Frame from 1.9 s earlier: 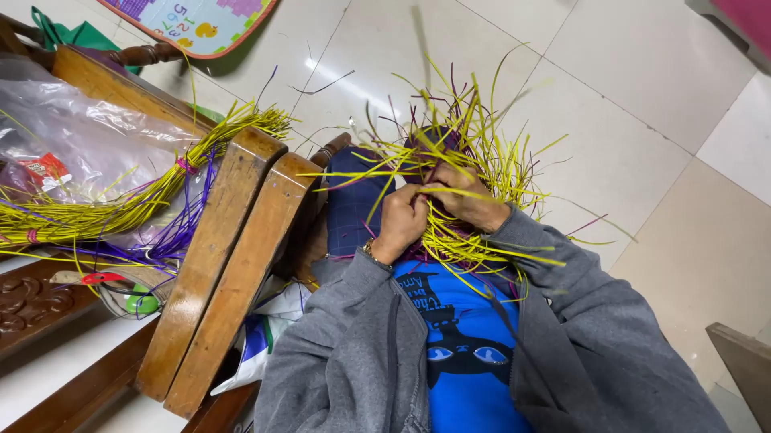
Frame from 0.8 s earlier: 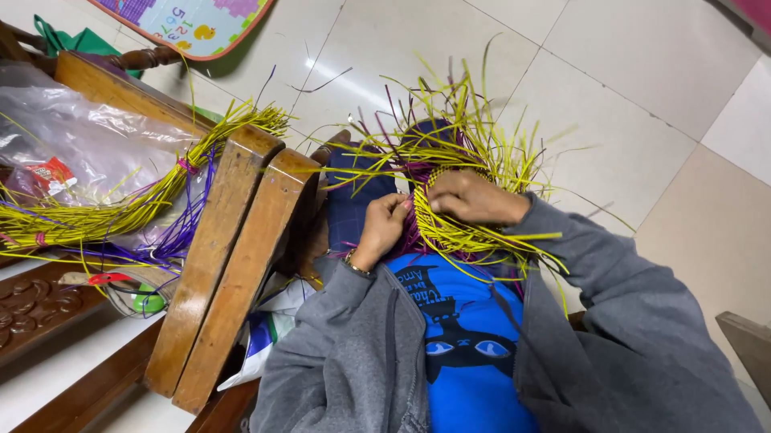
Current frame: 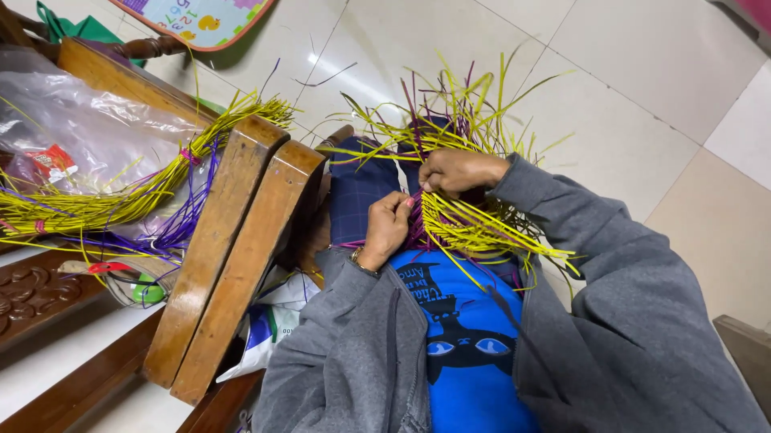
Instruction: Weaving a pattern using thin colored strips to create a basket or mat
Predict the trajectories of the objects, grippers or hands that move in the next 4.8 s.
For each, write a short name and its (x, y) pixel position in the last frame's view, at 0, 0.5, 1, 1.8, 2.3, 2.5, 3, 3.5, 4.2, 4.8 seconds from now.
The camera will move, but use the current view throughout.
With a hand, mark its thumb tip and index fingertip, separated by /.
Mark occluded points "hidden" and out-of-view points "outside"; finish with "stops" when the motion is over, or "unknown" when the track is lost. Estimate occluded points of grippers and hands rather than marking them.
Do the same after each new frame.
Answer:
yellow and magenta woven piece: (458, 198) (456, 199) (452, 183) (450, 190) (459, 191) (462, 189) (449, 184) stops
left hand: (409, 202)/(415, 207) (413, 207)/(420, 216) (402, 195)/(407, 211) (407, 171)/(406, 187) (424, 184)/(418, 196) (432, 188)/(422, 190) (426, 187)/(417, 188) (408, 180)/(414, 184) (416, 182)/(419, 189) (407, 179)/(414, 188)
right hand: (426, 187)/(436, 196) (427, 196)/(423, 196) (422, 214)/(458, 203) (428, 231)/(421, 208) (526, 220)/(520, 210) (505, 224)/(499, 187) (415, 226)/(429, 210) (412, 221)/(429, 208) (443, 200)/(442, 186) (435, 201)/(431, 187)

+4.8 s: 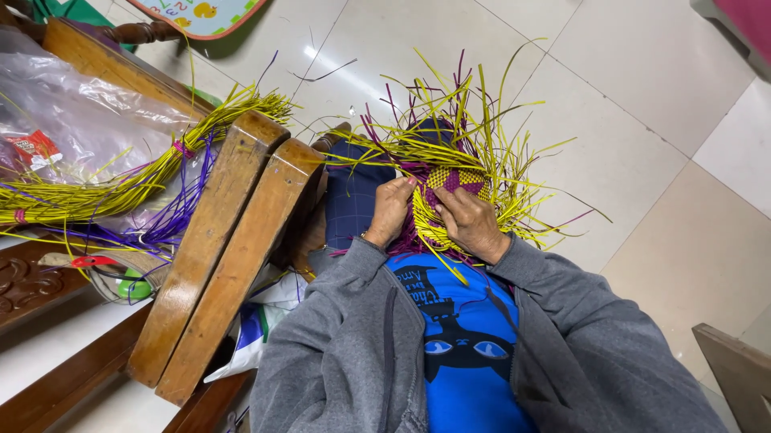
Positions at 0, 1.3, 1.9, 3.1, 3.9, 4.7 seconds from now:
yellow and magenta woven piece: (454, 191) (426, 176) (430, 175) (428, 161) stops
tied bundle of yellow strips: (142, 184) (106, 185) (139, 180) (111, 229) (117, 224) (111, 228)
left hand: (411, 180)/(417, 190) (165, 123)/(171, 115) (221, 93)/(232, 89) (200, 242)/(184, 230) (205, 239)/(189, 236) (202, 248)/(182, 247)
right hand: (439, 206)/(436, 192) (393, 206)/(400, 184) (396, 199)/(403, 176) (270, 238)/(258, 225) (229, 271)/(229, 268) (201, 276)/(214, 266)

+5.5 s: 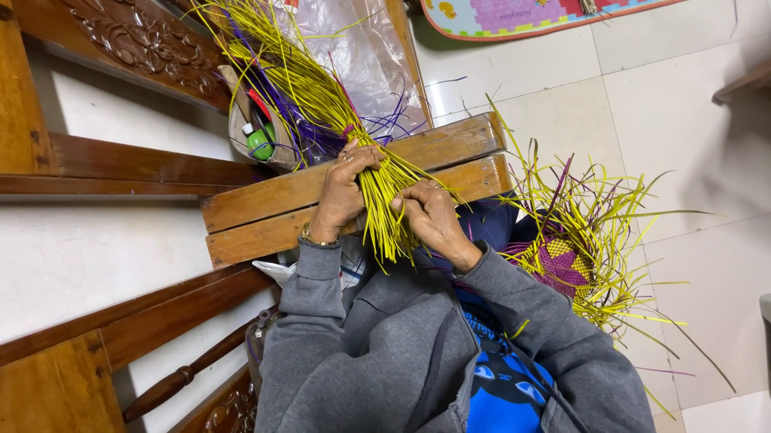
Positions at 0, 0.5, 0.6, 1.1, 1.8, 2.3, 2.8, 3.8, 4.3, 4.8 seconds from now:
yellow and magenta woven piece: (561, 266) (561, 266) (561, 266) (561, 266) (555, 269) (569, 260) (549, 210) (506, 280) (471, 273) (493, 292)
single yellow strip: (401, 207) (416, 220) (450, 246) outside (704, 295) (711, 349) (575, 314) hidden hidden hidden
left hand: (392, 187)/(378, 171) (385, 182)/(372, 170) (376, 180)/(371, 165) (396, 210)/(418, 192) (555, 304)/(576, 295) (585, 327)/(610, 311) (528, 280)/(537, 251) outside (451, 295)/(445, 285) (517, 297)/(526, 277)
right hand: (399, 203)/(397, 205) (421, 232)/(424, 240) (451, 247)/(459, 261) outside (657, 319)/(669, 311) (708, 391)/(707, 353) (581, 320)/(583, 323) (557, 304)/(559, 303) (506, 270)/(504, 266) (544, 306)/(539, 287)

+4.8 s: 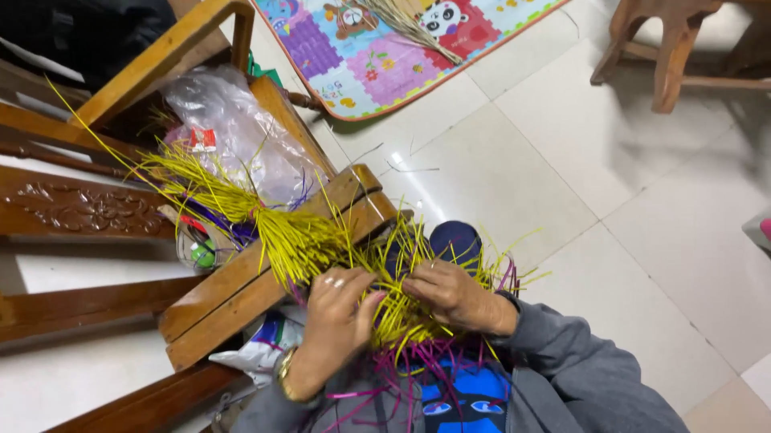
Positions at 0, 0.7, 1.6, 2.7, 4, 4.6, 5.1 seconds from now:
yellow and magenta woven piece: (404, 307) (411, 325) (410, 311) stops
single yellow strip: hidden hidden (507, 190) (440, 238) (466, 250) (494, 281) (429, 245)
left hand: (380, 297)/(375, 278) (402, 300)/(402, 298) (354, 302)/(360, 305) (336, 323)/(346, 325) (436, 319)/(442, 326) (390, 263)/(392, 240) (346, 275)/(360, 278)
right hand: (420, 299)/(405, 284) (419, 294)/(400, 289) (549, 176)/(555, 166) (530, 173)/(528, 174) (486, 212)/(485, 209) (450, 236)/(451, 239) (468, 231)/(469, 230)

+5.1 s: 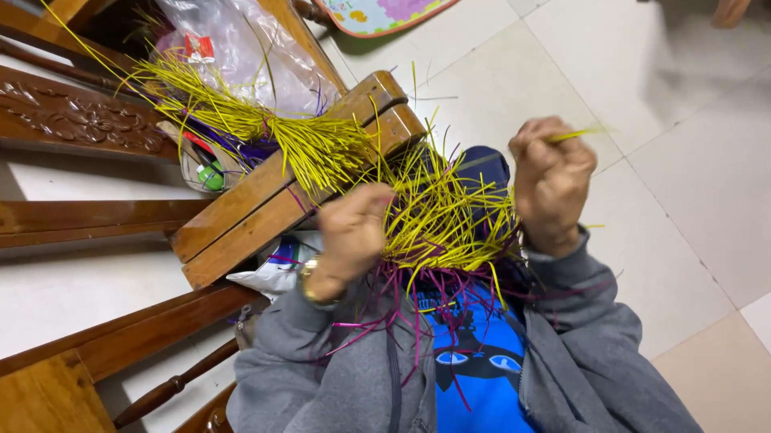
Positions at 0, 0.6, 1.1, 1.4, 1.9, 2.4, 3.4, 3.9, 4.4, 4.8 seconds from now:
yellow and magenta woven piece: (440, 241) (437, 250) (530, 198) (481, 201) (491, 209) (497, 218) (496, 227) (498, 223) (497, 226) (499, 230)
single yellow strip: (482, 159) (459, 119) (469, 218) (486, 223) (473, 129) (441, 145) hidden hidden hidden hidden
left hand: (385, 190)/(399, 195) (369, 189)/(380, 196) (391, 213)/(395, 204) (436, 212)/(437, 210) (468, 185)/(462, 177) (455, 198)/(457, 198) (467, 204)/(467, 204) (471, 202)/(473, 204) (467, 205)/(468, 207) (469, 205)/(475, 208)
right hand: (527, 145)/(530, 142) (465, 288)/(455, 266) (533, 275)/(523, 232) (440, 240)/(442, 215) (462, 252)/(454, 235) (490, 261)/(473, 256) (499, 214)/(498, 191) (483, 215)/(482, 207) (482, 215)/(476, 222) (480, 199)/(479, 205)

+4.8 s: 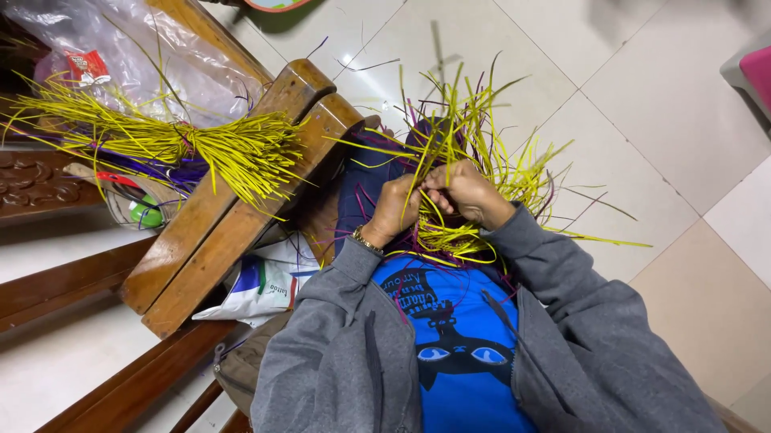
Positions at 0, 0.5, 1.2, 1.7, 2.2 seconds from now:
right hand: (429, 179)/(430, 186) (430, 192)/(433, 183) (440, 213)/(434, 222) (423, 197)/(416, 195) (519, 142)/(517, 144)

